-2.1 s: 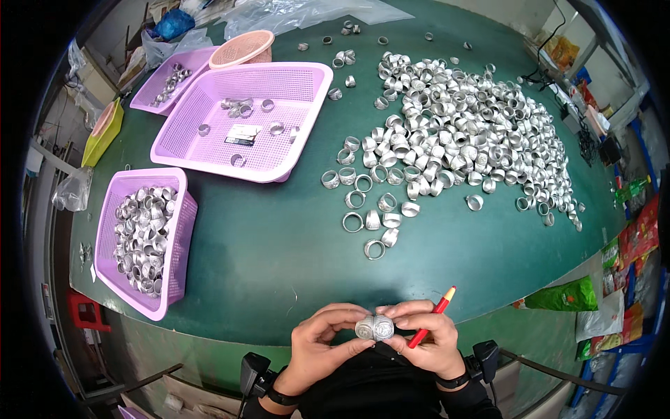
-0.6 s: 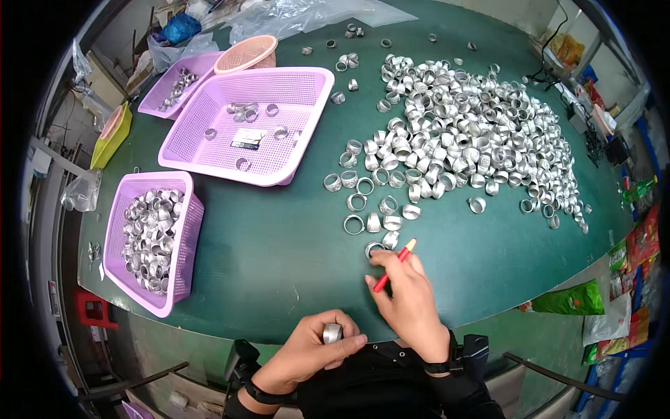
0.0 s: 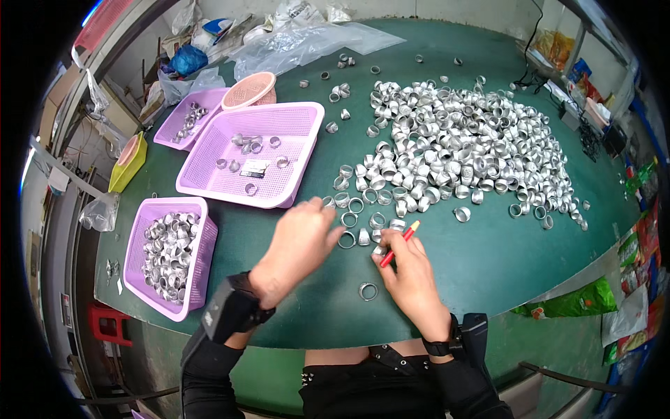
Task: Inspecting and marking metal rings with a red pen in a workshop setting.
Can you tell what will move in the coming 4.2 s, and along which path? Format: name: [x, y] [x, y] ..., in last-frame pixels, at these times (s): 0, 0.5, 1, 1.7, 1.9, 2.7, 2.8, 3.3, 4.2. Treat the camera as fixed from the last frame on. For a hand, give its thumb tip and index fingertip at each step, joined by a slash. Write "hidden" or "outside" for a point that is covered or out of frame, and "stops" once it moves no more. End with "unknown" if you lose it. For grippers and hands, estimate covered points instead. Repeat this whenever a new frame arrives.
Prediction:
red marking pen: [400, 244] [426, 256] [414, 259] [393, 313] [383, 325] [401, 325] [389, 333] [410, 297] [437, 184]
silver metal ring: [347, 239] [333, 301] [338, 312] [346, 333] [350, 337] [333, 343] [334, 348] [224, 173] hidden
silver metal ring: [379, 252] [394, 261] [390, 270] [362, 330] [369, 334] [361, 333] [347, 346] [230, 161] hidden
bunch of silver metal rings: [377, 195] [377, 195] [377, 195] [377, 195] [377, 195] [377, 195] [377, 195] [377, 195] [402, 200]
left hand: [332, 228]/[323, 213] [331, 312]/[338, 293] [336, 325]/[335, 302] [342, 346]/[341, 318] [336, 341]/[349, 322] [343, 347]/[338, 323] [336, 345]/[343, 323] [241, 177]/[233, 151] [404, 229]/[396, 189]
right hand: [381, 257]/[386, 243] [400, 274]/[408, 261] [394, 280]/[399, 264] [364, 343]/[365, 318] [376, 342]/[367, 324] [362, 347]/[369, 320] [354, 363]/[360, 327] [396, 296]/[396, 283] [426, 186]/[426, 173]

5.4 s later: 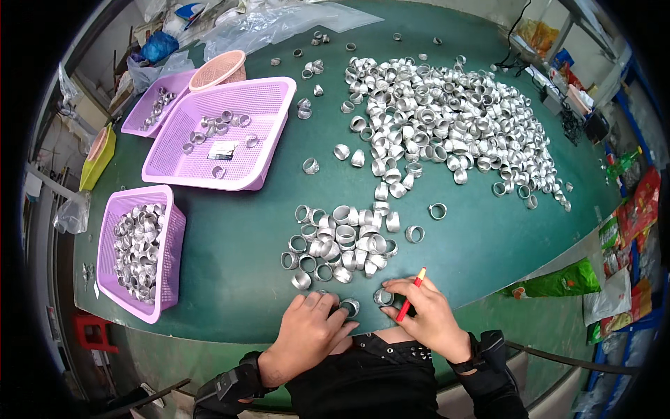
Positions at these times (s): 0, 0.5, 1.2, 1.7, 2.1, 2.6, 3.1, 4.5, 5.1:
red marking pen: [411, 294] [416, 311] [399, 311] [413, 320] [406, 321] [391, 304] [357, 302] [414, 319] [406, 328]
silver metal ring: [349, 308] [354, 326] [354, 331] [347, 330] [338, 336] [216, 197] hidden hidden hidden
silver metal ring: [383, 297] [375, 321] [380, 323] [374, 326] [364, 330] [241, 182] hidden hidden hidden
silver metal ring: [301, 280] [301, 280] [301, 280] [301, 280] [301, 280] [301, 280] [303, 284] [337, 327] [329, 326]
silver metal ring: hidden [322, 299] [322, 299] [322, 299] [322, 299] [322, 299] [341, 305] [365, 322] [357, 330]
left hand: [347, 323]/[346, 313] [356, 341]/[351, 313] [343, 340]/[354, 317] [355, 340]/[346, 313] [350, 349]/[348, 315] [242, 210]/[232, 171] [307, 298]/[301, 290] [339, 341]/[329, 314] [337, 340]/[327, 314]
right hand: [387, 310]/[393, 291] [379, 339]/[389, 310] [406, 310]/[379, 307] [369, 343]/[385, 314] [358, 350]/[377, 321] [363, 309]/[370, 302] [342, 315]/[341, 301] [365, 339]/[386, 318] [358, 349]/[374, 324]

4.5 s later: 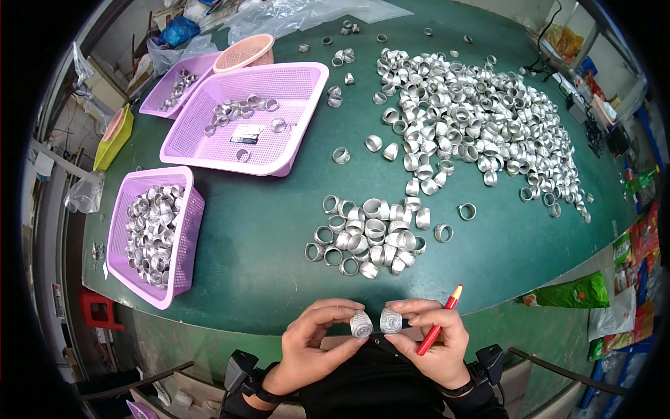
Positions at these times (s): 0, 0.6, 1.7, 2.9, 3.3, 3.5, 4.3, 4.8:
red marking pen: [440, 321] [431, 329] [464, 286] [402, 326] [470, 295] [463, 293] [457, 313] [421, 324]
silver metal ring: [361, 325] [353, 323] [365, 330] [353, 315] [138, 254] [147, 253] hidden hidden
silver metal ring: [390, 321] [382, 329] [436, 282] [435, 280] [435, 280] [436, 284] [425, 315] [369, 316]
left hand: [361, 339]/[354, 310] [358, 337]/[352, 310] [348, 334]/[368, 313] [347, 327]/[351, 307] [139, 260]/[131, 252] [152, 256]/[146, 251] [403, 340]/[406, 302] [363, 329]/[372, 307]
right hand: [388, 338]/[413, 318] [380, 347]/[401, 323] [440, 293]/[451, 279] [378, 323]/[388, 314] [440, 296]/[453, 274] [432, 300]/[445, 277] [446, 306]/[420, 298] [403, 324]/[406, 310]

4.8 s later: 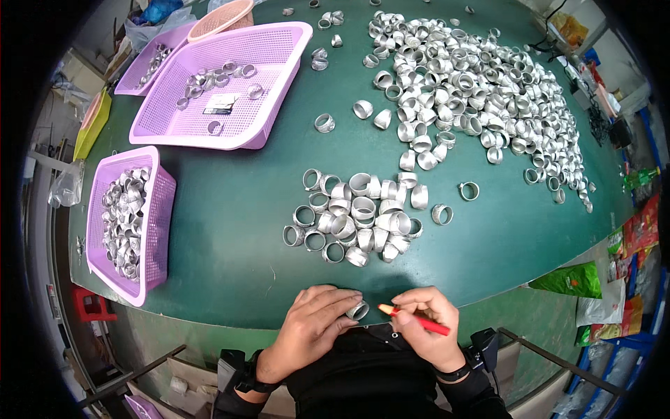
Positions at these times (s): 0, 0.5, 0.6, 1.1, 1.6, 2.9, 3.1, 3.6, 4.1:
red marking pen: [415, 319] [387, 329] [395, 319] [431, 310] [431, 305] [407, 294] [416, 305] [413, 310] [414, 314]
silver metal ring: [357, 309] [358, 310] [358, 306] [299, 334] hidden hidden hidden hidden hidden
silver metal ring: [315, 240] [315, 240] [315, 240] [315, 240] [315, 240] [318, 286] [339, 316] [349, 324] [343, 319]
silver metal ring: [334, 252] [334, 252] [334, 252] [334, 252] [334, 252] [371, 298] [374, 313] [383, 319] [371, 317]
left hand: [350, 321]/[359, 298] [348, 322]/[359, 298] [348, 320]/[359, 296] [298, 340]/[294, 316] [83, 195]/[79, 188] [330, 300]/[321, 272] [342, 328]/[339, 301] [342, 337]/[352, 304] [351, 330]/[341, 303]
right hand: [395, 319]/[399, 303] [369, 328]/[380, 320] [375, 321]/[387, 314] [413, 305]/[422, 300] [420, 294]/[427, 293] [377, 312]/[381, 291] [373, 330]/[385, 302] [398, 325]/[386, 302] [367, 332]/[382, 306]

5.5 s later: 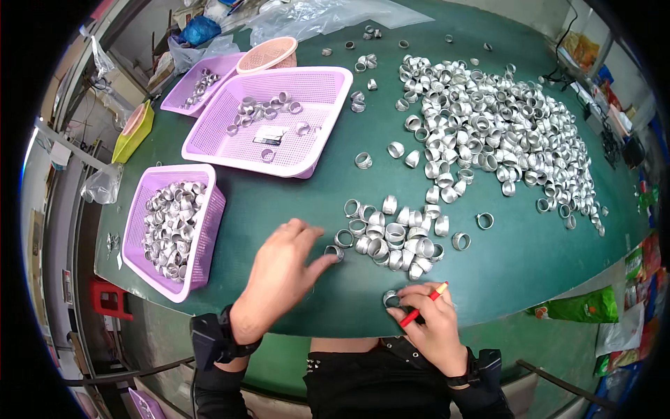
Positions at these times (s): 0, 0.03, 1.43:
red marking pen: [423, 305] [420, 304] [435, 318]
silver metal ring: [393, 300] [392, 299] [390, 319]
silver metal ring: [334, 253] [334, 253] [368, 321]
left hand: [318, 247]/[312, 220] [326, 256]/[321, 230] [373, 337]/[367, 306]
right hand: [398, 313]/[400, 301] [395, 313]/[400, 300] [390, 339]/[410, 310]

